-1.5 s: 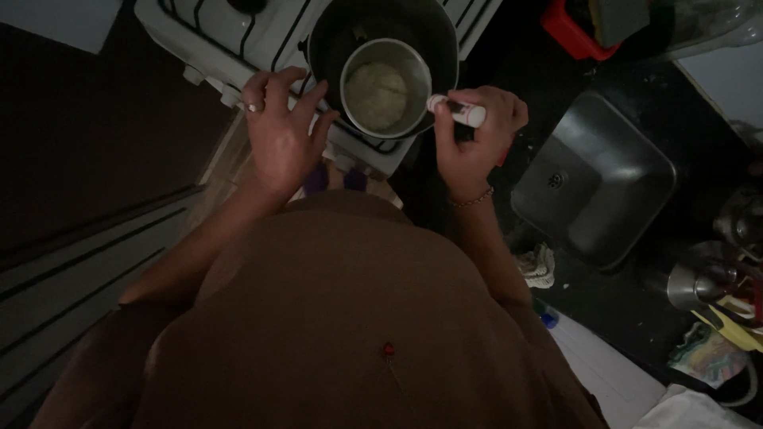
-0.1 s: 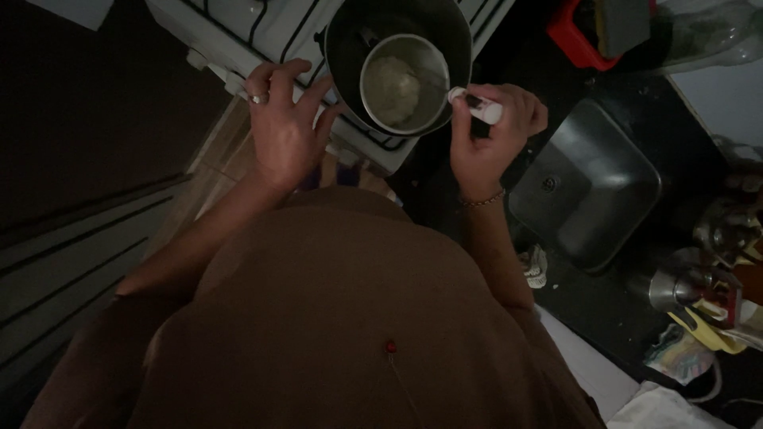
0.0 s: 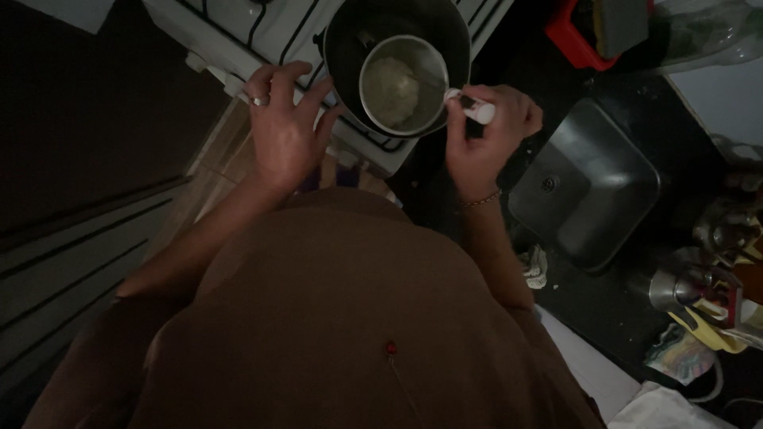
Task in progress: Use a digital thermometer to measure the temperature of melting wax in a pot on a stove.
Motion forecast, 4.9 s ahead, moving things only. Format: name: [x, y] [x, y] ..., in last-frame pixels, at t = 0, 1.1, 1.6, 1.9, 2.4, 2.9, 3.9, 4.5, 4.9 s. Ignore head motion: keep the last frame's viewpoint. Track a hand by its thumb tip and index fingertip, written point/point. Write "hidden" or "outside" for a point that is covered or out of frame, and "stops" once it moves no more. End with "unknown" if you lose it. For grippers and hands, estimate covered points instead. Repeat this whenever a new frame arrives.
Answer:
white digital probe thermometer: [467, 104] [462, 112] [452, 109] [441, 104] [440, 109] [452, 108] [457, 112] [450, 113] [460, 107]
right hand: [449, 95]/[462, 95] [445, 104]/[457, 104] [433, 100]/[445, 100] [424, 97]/[439, 94] [422, 103]/[437, 101] [437, 97]/[448, 97] [440, 101]/[455, 103] [435, 106]/[449, 103] [443, 100]/[456, 98]

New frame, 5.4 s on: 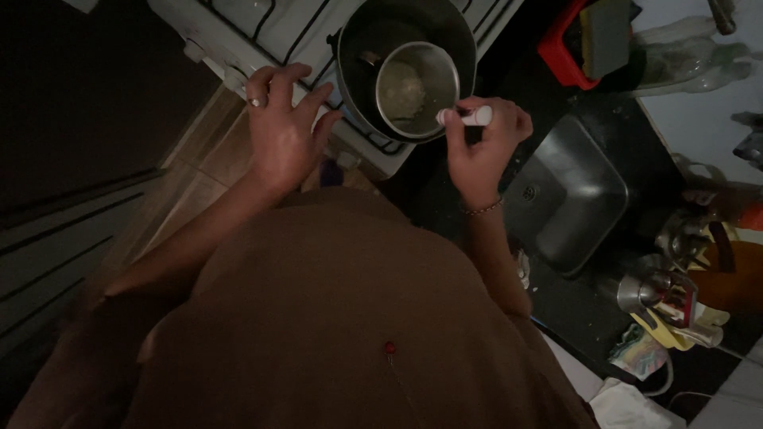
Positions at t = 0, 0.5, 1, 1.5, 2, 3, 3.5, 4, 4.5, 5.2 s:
white digital probe thermometer: [463, 117] [459, 121] [457, 118] [459, 116] [477, 109] [464, 120] [472, 120] [474, 123] [477, 123] [480, 118]
left hand: [332, 111]/[325, 90] [332, 115]/[328, 88] [333, 115]/[329, 89] [335, 115]/[331, 91] [336, 118]/[333, 91] [342, 118]/[340, 92] [339, 118]/[339, 93] [340, 121]/[340, 93] [336, 112]/[338, 85] [340, 82]/[344, 66]
right hand: [446, 111]/[459, 111] [445, 116]/[460, 114] [445, 112]/[455, 113] [447, 109]/[460, 106] [467, 100]/[479, 100] [450, 113]/[464, 113] [458, 109]/[471, 108] [461, 111]/[471, 113] [464, 111]/[475, 111] [466, 110]/[479, 104]

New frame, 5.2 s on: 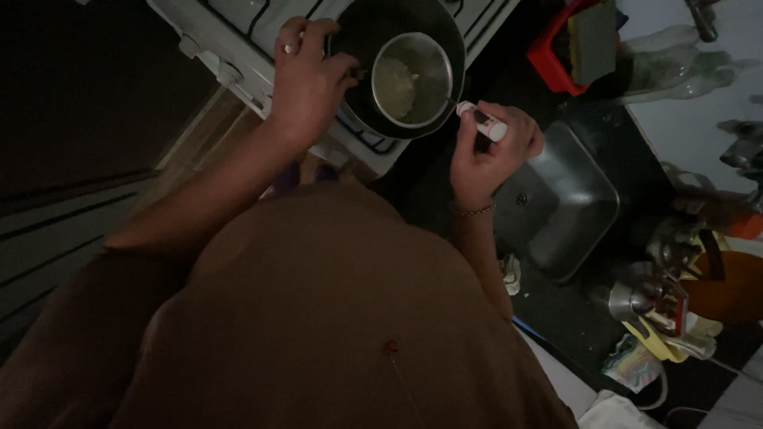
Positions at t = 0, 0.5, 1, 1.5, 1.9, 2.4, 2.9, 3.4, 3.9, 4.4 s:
white digital probe thermometer: [480, 119] [480, 108] [497, 100] [481, 127] [471, 143] [476, 163] [511, 86] [529, 72] [535, 89] [522, 105]
left hand: [342, 80]/[347, 64] [346, 83]/[349, 69] [351, 94]/[350, 80] [349, 91]/[354, 76] [349, 90]/[354, 78] [347, 87]/[353, 79] [351, 88]/[354, 81] [351, 94]/[354, 86] stops
right hand: [467, 111]/[480, 106] [466, 99]/[479, 97] [485, 89]/[497, 91] [467, 125]/[480, 116] [459, 143]/[461, 134] [480, 163]/[465, 160] [493, 83]/[509, 78] [515, 53]/[520, 64] [512, 80]/[535, 83] [504, 106]/[524, 95]

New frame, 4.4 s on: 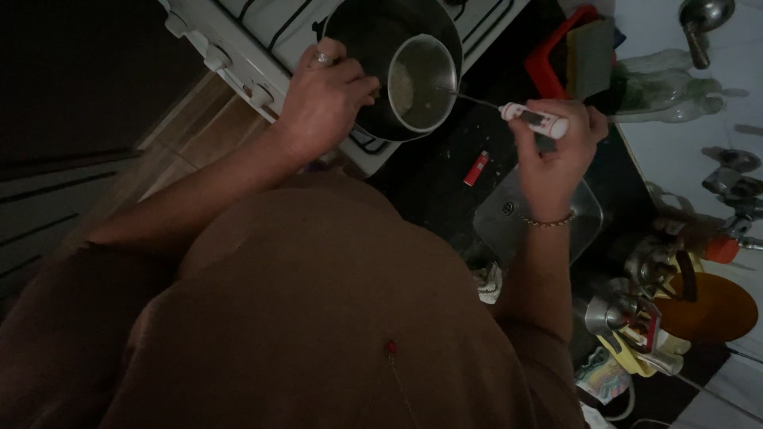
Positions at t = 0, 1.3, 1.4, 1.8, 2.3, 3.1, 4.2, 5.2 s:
white digital probe thermometer: [532, 119] [529, 102] [533, 102] [560, 110] [561, 121] [497, 124] [489, 127] [482, 118]
right hand: [514, 119]/[535, 109] [513, 104]/[531, 94] [520, 99]/[536, 93] [547, 101]/[560, 101] [568, 120]/[565, 111] [502, 124]/[497, 111] [495, 130]/[494, 116] [486, 119]/[479, 106]

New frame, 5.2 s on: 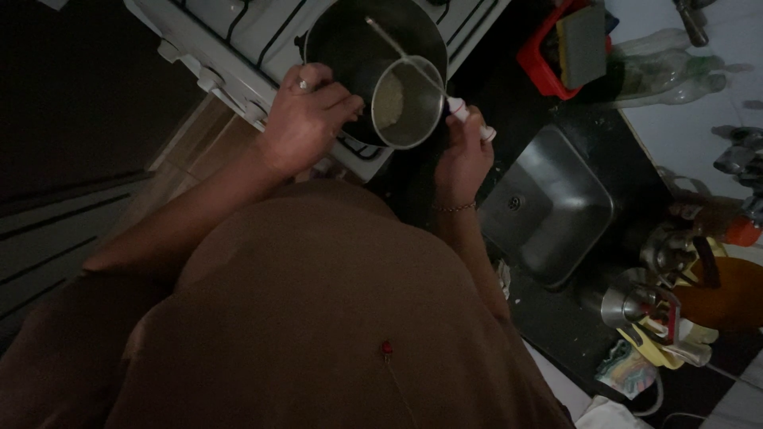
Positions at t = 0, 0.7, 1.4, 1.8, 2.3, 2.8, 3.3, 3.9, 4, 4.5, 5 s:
white digital probe thermometer: [471, 119] [478, 113] [507, 129] [532, 117] [523, 109] [523, 108] [553, 127] [515, 73] [511, 58] [502, 39] [506, 33]
small metal pot with wax: [408, 102] [410, 102] [409, 101] [408, 102] [408, 104] [408, 107] [406, 102] [398, 81] [397, 81] [390, 78] [391, 76]
left hand: [347, 113]/[359, 100] [348, 112]/[361, 101] [346, 110]/[359, 100] [344, 113]/[359, 99] [346, 112]/[359, 101] [342, 114]/[360, 102] [343, 107]/[355, 95] [336, 55]/[350, 49] [337, 49]/[345, 49] [323, 38]/[349, 34] [324, 37]/[351, 29]
right hand: [474, 120]/[467, 108] [488, 112]/[475, 104] [520, 129]/[502, 125] [543, 110]/[528, 110] [528, 104]/[521, 100] [524, 105]/[521, 100] [558, 124]/[556, 120] [499, 78]/[511, 60] [499, 63]/[511, 47] [491, 50]/[498, 33] [498, 43]/[499, 29]

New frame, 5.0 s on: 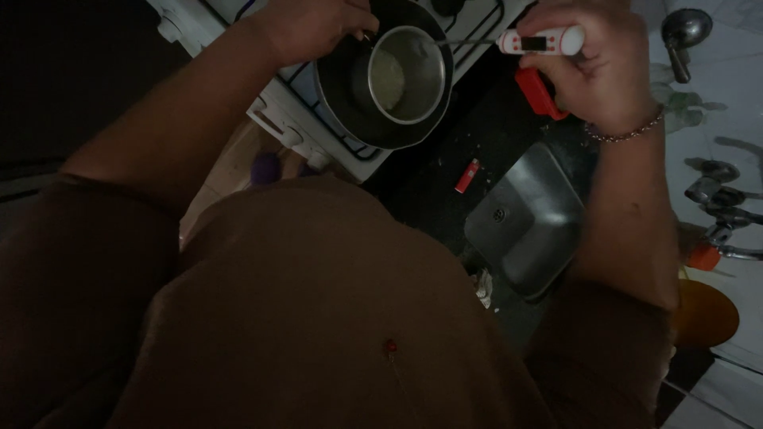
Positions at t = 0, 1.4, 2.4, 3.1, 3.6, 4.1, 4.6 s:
white digital probe thermometer: [535, 43] [512, 68] [520, 75] [521, 84] [500, 80] [496, 90] [518, 99]
small metal pot with wax: [407, 75] [397, 82] [395, 89] [400, 90] stops
left hand: [344, 28]/[373, 24] [335, 34]/[367, 30] [356, 38]/[364, 42] [342, 37]/[370, 38] [346, 38]/[372, 35] [359, 40]/[371, 37] [357, 48]/[369, 43]
right hand: [525, 52]/[530, 39] [504, 79]/[508, 67] [511, 85]/[512, 68] [505, 93]/[518, 71] [492, 89]/[493, 71] [483, 104]/[490, 80] [507, 103]/[517, 87]

